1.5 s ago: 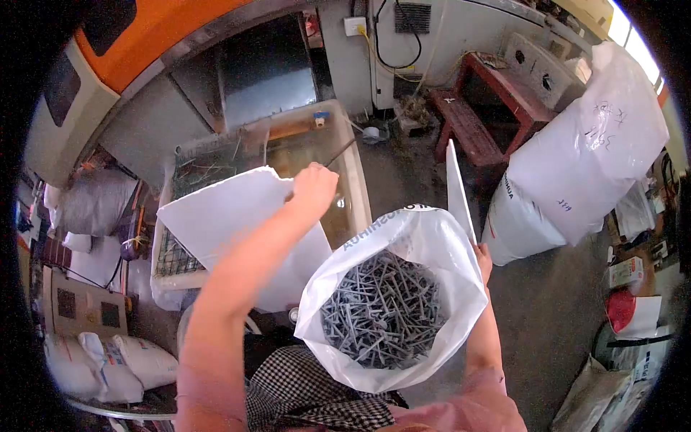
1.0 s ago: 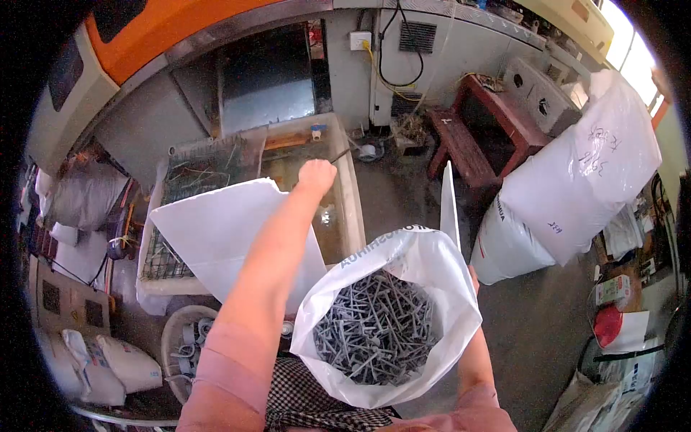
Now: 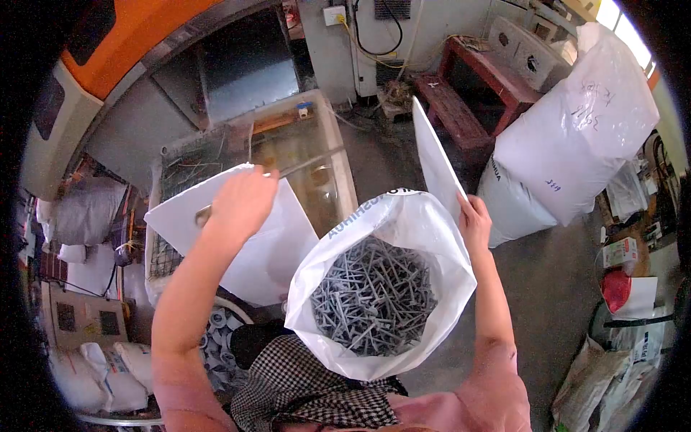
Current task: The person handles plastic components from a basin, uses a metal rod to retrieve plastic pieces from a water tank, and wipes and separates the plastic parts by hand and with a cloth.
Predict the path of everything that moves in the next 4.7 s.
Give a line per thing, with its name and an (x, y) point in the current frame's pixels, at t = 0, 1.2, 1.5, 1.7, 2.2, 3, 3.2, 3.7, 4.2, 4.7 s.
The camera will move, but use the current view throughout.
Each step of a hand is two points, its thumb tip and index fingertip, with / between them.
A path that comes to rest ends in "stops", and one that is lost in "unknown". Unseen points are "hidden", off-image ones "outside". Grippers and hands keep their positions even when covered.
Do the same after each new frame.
long metal rod: (289, 171) (270, 139) (307, 173) (302, 208) (312, 160) (198, 188) (194, 181) (250, 157) (299, 144) (322, 177)
large white board with notched corner: (254, 246) (254, 246) (254, 246) (254, 246) (254, 246) (254, 246) (254, 246) (254, 246) (238, 249) (226, 283)
smaller white board: (436, 157) (349, 161) (346, 151) stops
gray plastic ring with curved handle: hidden hidden hidden hidden (432, 234) (457, 196) (394, 131) (339, 152) (283, 178) (235, 204)
left hand: (262, 188)/(271, 177) (208, 228)/(217, 199) (213, 263)/(226, 237) (223, 274)/(238, 250) (202, 278)/(209, 254) (149, 309)/(145, 287) (152, 304)/(147, 282) (272, 291)/(256, 270) (220, 223)/(207, 209) (221, 295)/(216, 291)
right hand: (466, 212)/(461, 196) (362, 195)/(345, 166) (421, 224)/(416, 206) (413, 251)/(414, 238) (404, 249)/(408, 242) (447, 205)/(448, 204) (397, 153)/(392, 145) (238, 238)/(246, 209) (375, 155)/(366, 145) (368, 162)/(365, 156)

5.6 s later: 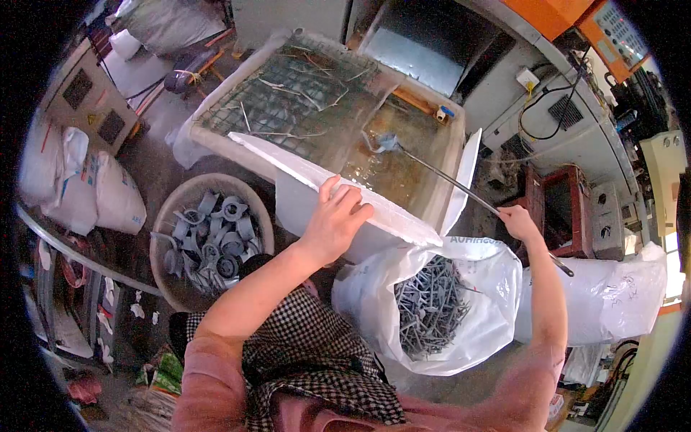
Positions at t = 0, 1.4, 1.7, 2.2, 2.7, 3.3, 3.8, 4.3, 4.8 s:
long metal rod: (470, 193) (437, 177) (417, 177) (378, 167) (460, 211) hidden hidden hidden hidden
large white board with notched corner: (329, 205) (332, 196) (335, 195) (332, 195) (346, 170) stops
bunch of gray plastic handled rings: hidden hidden hidden hidden hidden hidden hidden (179, 247) (168, 270)
left hand: (359, 217)/(363, 213) (350, 215)/(355, 210) (355, 215)/(360, 211) (360, 214)/(365, 207) (305, 221)/(303, 186) (183, 309)/(182, 306) (222, 236)/(220, 229) (186, 251)/(191, 253) (166, 258)/(172, 258)
right hand: (501, 213)/(500, 210) (476, 197)/(475, 193) (458, 205)/(457, 200) (407, 181)/(403, 176) (489, 229)/(482, 219) (264, 163)/(251, 152) (237, 245)/(231, 228) (225, 220)/(227, 215) (231, 265)/(233, 258)

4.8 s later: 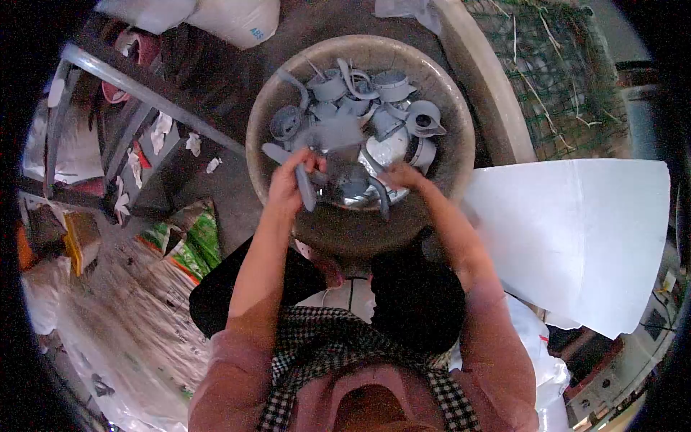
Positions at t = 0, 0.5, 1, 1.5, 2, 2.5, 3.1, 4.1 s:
bunch of gray plastic handled rings: (294, 167) (276, 164) (268, 156) (261, 166) (311, 146) (319, 147) (302, 146) (297, 157)
left hand: (301, 146)/(310, 151) (297, 156)/(298, 155) (312, 150)/(309, 160) (263, 151)/(293, 142) (300, 180)/(343, 164) (297, 170)/(310, 170) (331, 202)/(330, 164) (349, 248)/(349, 222)
right hand: (372, 182)/(376, 170) (370, 166)/(373, 148) (367, 157)/(375, 162) (276, 148)/(307, 128) (311, 157)/(353, 129) (321, 147)/(355, 144) (362, 147)/(337, 135) (372, 123)/(404, 97)

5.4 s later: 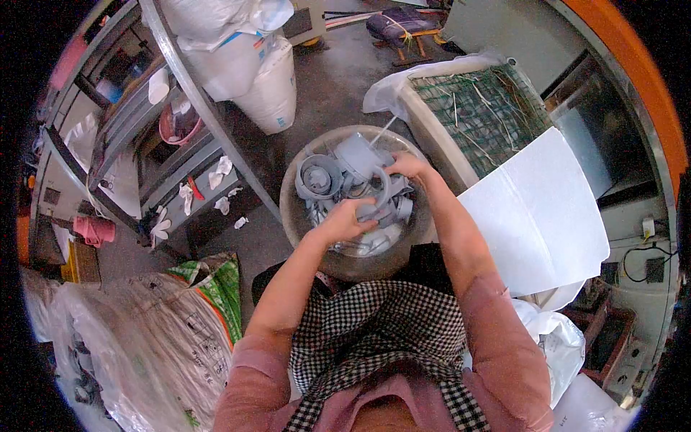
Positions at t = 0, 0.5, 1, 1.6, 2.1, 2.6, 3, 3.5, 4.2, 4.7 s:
bunch of gray plastic handled rings: (348, 173) (344, 168) (343, 170) (343, 172) (329, 157) (304, 161) (262, 191) hidden hidden hidden
gray plastic ring with curved handle: hidden hidden hidden hidden hidden hidden (376, 103) (202, 147) hidden hidden
left hand: (373, 222)/(374, 208) (374, 217)/(373, 204) (372, 220)/(371, 200) (378, 204)/(375, 197) (343, 165)/(341, 159) (356, 176)/(345, 163) (328, 204)/(322, 195) unknown
right hand: (384, 174)/(379, 167) (381, 167)/(381, 162) (357, 176)/(366, 146) (378, 140)/(387, 137) (361, 182)/(372, 194) (337, 160)/(346, 153) (395, 108)/(394, 109) (242, 209)/(237, 191) (155, 395)/(136, 382) (384, 204)/(390, 194)

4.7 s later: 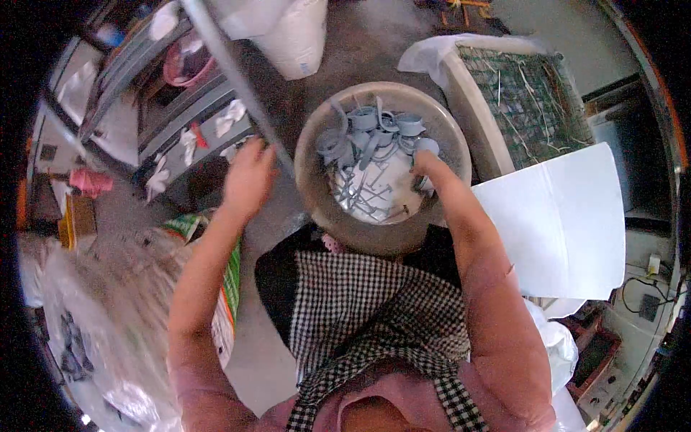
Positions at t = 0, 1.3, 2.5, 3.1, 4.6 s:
bunch of gray plastic handled rings: (378, 130) (321, 160) (369, 135) (379, 138) (389, 151)
left hand: (268, 170)/(270, 147) (328, 156)/(322, 164) (393, 156)/(393, 139) (407, 202)/(405, 180) (414, 214)/(413, 188)
right hand: (410, 174)/(417, 164) (368, 147)/(382, 151) (390, 178)/(384, 156) (414, 156)/(419, 127) (394, 162)/(414, 134)

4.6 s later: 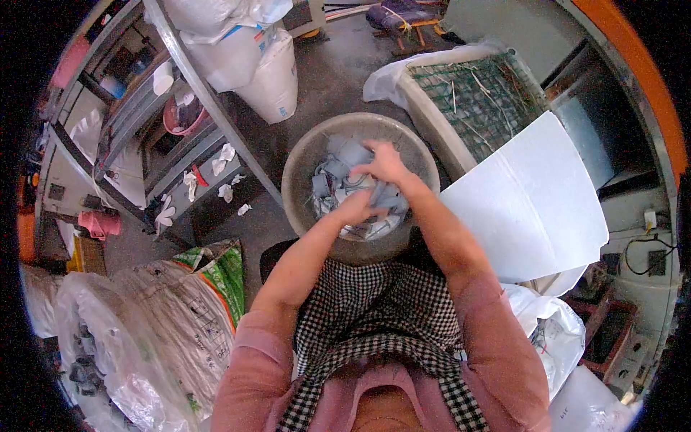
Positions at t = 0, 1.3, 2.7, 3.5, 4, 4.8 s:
long metal rod: hidden hidden (528, 237) (597, 314) (583, 292) (548, 217)
large white board with notched corner: (529, 200) (529, 200) (483, 235) (498, 226) (500, 224) (497, 220)
gray plastic ring with curved handle: hidden hidden (605, 231) (617, 260) (594, 241) hidden
left hand: (382, 215)/(379, 195) (72, 307)/(71, 308) (558, 254)/(563, 253) (560, 244)/(565, 247) (557, 246)/(559, 247) (548, 243)/(553, 242)
right hand: (356, 173)/(370, 149) (460, 193)/(462, 175) (528, 278)/(530, 278) (610, 364)/(611, 360) (596, 339)/(594, 338) (562, 247)/(561, 247)

